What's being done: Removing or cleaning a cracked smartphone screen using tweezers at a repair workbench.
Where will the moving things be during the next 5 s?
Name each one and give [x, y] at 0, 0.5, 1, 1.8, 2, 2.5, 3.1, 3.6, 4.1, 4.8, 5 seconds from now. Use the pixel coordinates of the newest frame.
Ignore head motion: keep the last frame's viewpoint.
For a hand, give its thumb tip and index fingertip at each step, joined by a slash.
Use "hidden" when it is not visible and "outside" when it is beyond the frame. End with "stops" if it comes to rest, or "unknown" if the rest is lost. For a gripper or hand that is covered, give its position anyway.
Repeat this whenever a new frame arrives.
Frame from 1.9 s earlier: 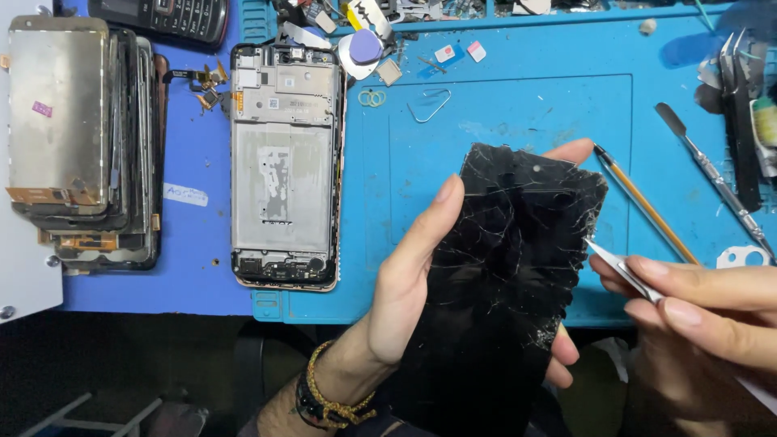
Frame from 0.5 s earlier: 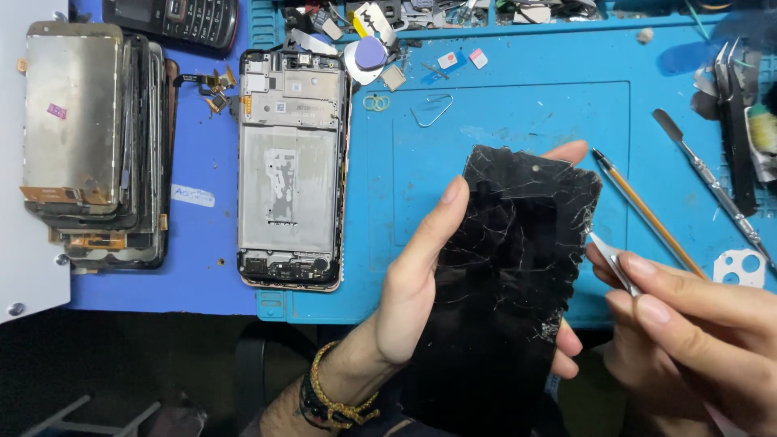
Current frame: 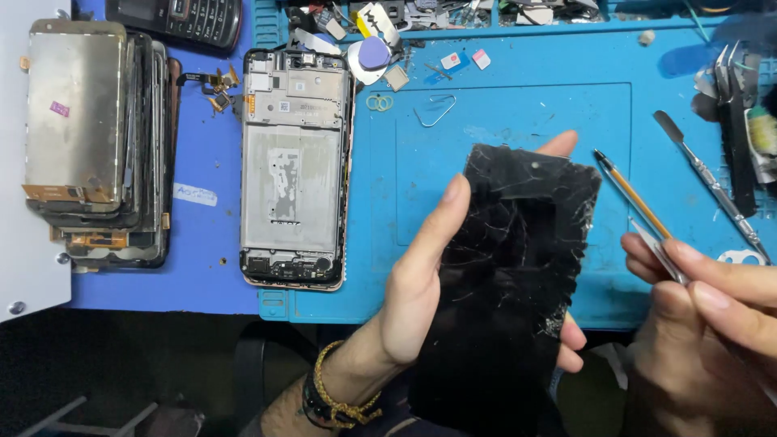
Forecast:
cracked black smartphone screen: [503, 296] [500, 297] [495, 298] [503, 297] [502, 278] [497, 291] [509, 283] [511, 277] [525, 324] [523, 299] [522, 291]
silver metal scalpel: [707, 310] [673, 328] [681, 329] [734, 313] [719, 301] [623, 328] outside outside [765, 277] [759, 264] [752, 261]
left hand: [453, 184]/[546, 171] [449, 183]/[543, 181] [446, 177]/[550, 180] [450, 152]/[577, 159] [417, 171]/[550, 107] [406, 185]/[540, 129] [428, 180]/[571, 123] [434, 170]/[560, 122] [458, 197]/[565, 164] [453, 176]/[564, 169] [451, 170]/[563, 165]
right hand: [677, 278]/[692, 255] [663, 311]/[624, 275] [672, 314]/[638, 285] [698, 274]/[733, 273] [660, 245]/[698, 256] [577, 277]/[592, 267] [762, 321]/[720, 312] [711, 245]/[739, 247] [705, 261]/[735, 273] [749, 265]/[747, 252] [750, 272]/[740, 260]

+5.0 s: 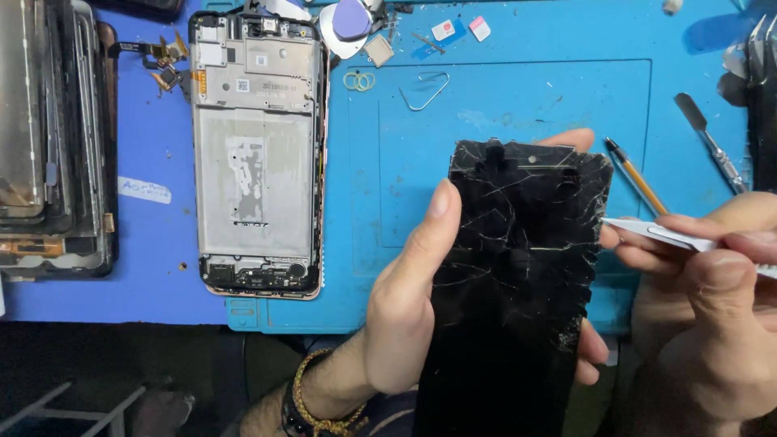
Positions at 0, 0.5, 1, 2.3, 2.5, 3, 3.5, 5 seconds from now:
cracked black smartphone screen: [512, 297] [508, 291] [511, 292] [530, 305] [530, 308] [529, 309] [509, 311] [510, 291]
silver metal scalpel: [733, 252] [726, 261] [721, 266] [708, 301] [699, 304] [699, 302] [745, 290] [710, 309]
left hand: [438, 173]/[554, 161] [436, 185]/[547, 166] [444, 179]/[557, 155] [447, 186]/[565, 143] [454, 186]/[564, 147] [452, 187]/[577, 136] [444, 193]/[551, 135] [447, 188]/[542, 151]
right hand: [732, 264]/[721, 251] [716, 259]/[673, 234] [699, 273]/[695, 262] [697, 272]/[615, 259] [686, 291]/[633, 264] [694, 288]/[641, 241] [720, 238]/[706, 225] [679, 277]/[676, 243]

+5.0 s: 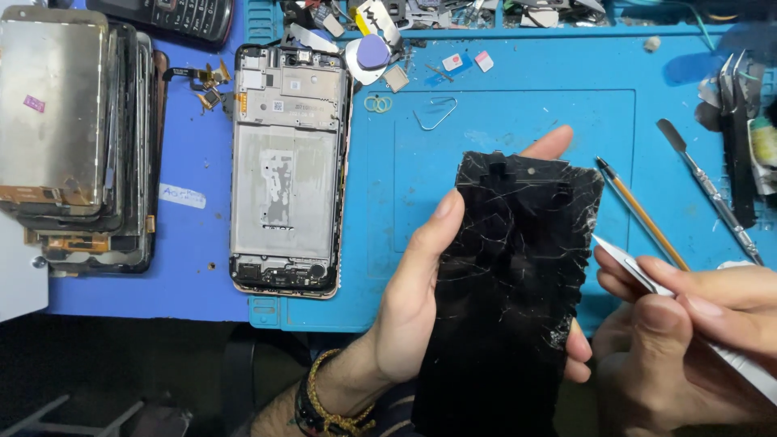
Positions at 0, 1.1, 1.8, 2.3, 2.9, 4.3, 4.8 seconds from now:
silver metal scalpel: [696, 322] [693, 318] [713, 304] [682, 312] [680, 314] [672, 323] [659, 322]
left hand: [454, 200]/[538, 171] [458, 199]/[550, 170] [439, 198]/[510, 164] [443, 192]/[525, 154] [448, 208]/[531, 169] [452, 200]/[537, 164] [453, 198]/[538, 165]
right hand: [666, 291]/[664, 260] [682, 290]/[628, 281] [685, 248]/[675, 236] [659, 293]/[661, 280] [650, 281]/[640, 276] [643, 299]/[670, 300] [623, 272]/[623, 253]

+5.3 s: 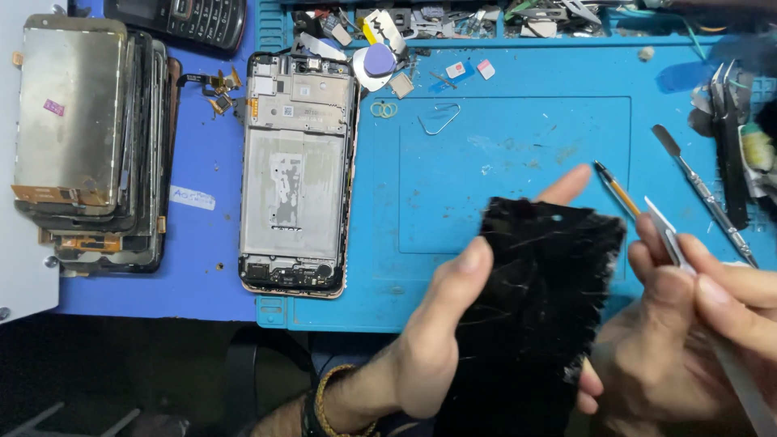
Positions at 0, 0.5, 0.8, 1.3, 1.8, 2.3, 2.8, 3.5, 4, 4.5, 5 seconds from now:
cracked black smartphone screen: [524, 334] [503, 311] [495, 308] [493, 322] [495, 314] [495, 313] [494, 311] [495, 312] stops
silver metal scalpel: [709, 318] [662, 337] [587, 344] [653, 365] [702, 337] [660, 302] [697, 317] [684, 293] [698, 310] [685, 300] [683, 300]
left hand: [481, 235]/[555, 196] [440, 226]/[510, 174] [426, 225]/[506, 161] [421, 241]/[507, 171] [431, 226]/[521, 188] [432, 220]/[550, 176] [428, 219]/[550, 173] [427, 217]/[549, 175] [427, 217]/[553, 178] stops
right hand: [676, 261]/[683, 246] [632, 293]/[669, 300] [559, 324]/[571, 311] [577, 320]/[609, 313] [660, 296]/[696, 291] [637, 269]/[635, 257] [695, 317]/[711, 263] [672, 285]/[665, 243] [687, 303]/[673, 252] [671, 288]/[654, 245] [665, 285]/[649, 244]

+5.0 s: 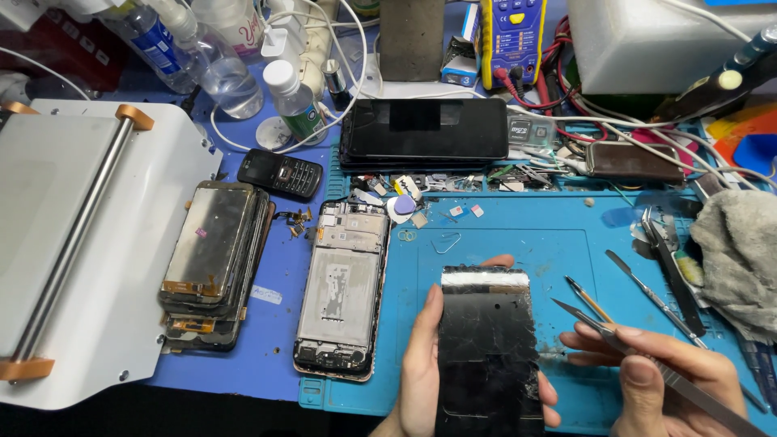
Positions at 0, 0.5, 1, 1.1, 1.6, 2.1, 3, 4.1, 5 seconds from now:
cracked black smartphone screen: [488, 361] [489, 361] [488, 364] [488, 365] [483, 372] [475, 373] [477, 375] [482, 383] [468, 362]
silver metal scalpel: [652, 365] [652, 366] [653, 371] [652, 370] [656, 386] [614, 398] outside [577, 409] [690, 436]
left hand: [433, 280]/[510, 262] [432, 281]/[510, 261] [430, 284]/[510, 266] [431, 285]/[509, 267] [427, 288]/[496, 281] [422, 298]/[492, 289] [427, 310]/[486, 303] [433, 315]/[489, 307] [415, 299]/[479, 291]
right hand: [629, 350]/[613, 323] [628, 349]/[612, 324] [624, 352]/[605, 332] [626, 352]/[612, 331] [641, 374]/[651, 368] [596, 370]/[585, 361] [657, 422]/[634, 429] [575, 408]/[552, 368] [670, 407]/[632, 407]

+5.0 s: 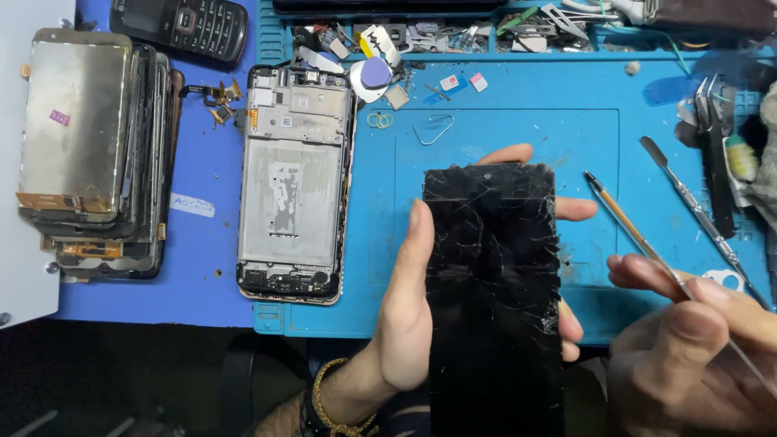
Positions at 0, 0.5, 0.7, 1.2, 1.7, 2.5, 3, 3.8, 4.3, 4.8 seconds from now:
cracked black smartphone screen: [493, 299] [502, 304] [501, 304] [500, 302] [498, 304] [493, 301] [500, 302] [501, 304] [497, 303] [509, 302]
silver metal scalpel: [710, 325] [635, 332] [622, 331] [600, 318] [608, 320] [646, 343] [622, 326] [642, 332] [631, 334] [616, 322]
left hand: [410, 201]/[513, 173] [425, 193]/[530, 163] [425, 193]/[533, 165] [426, 203]/[522, 173] [435, 200]/[527, 195] [425, 204]/[518, 190] [431, 207]/[529, 194] [443, 199]/[540, 192] [432, 191]/[533, 189] [449, 204]/[536, 186]
right hand: [701, 296]/[644, 285] [610, 315]/[635, 282] [584, 312]/[623, 281] [560, 300]/[589, 276] [573, 321]/[588, 279] [607, 336]/[627, 291] [590, 329]/[618, 287] [588, 330]/[633, 286] [599, 329]/[616, 297] [574, 316]/[599, 284]

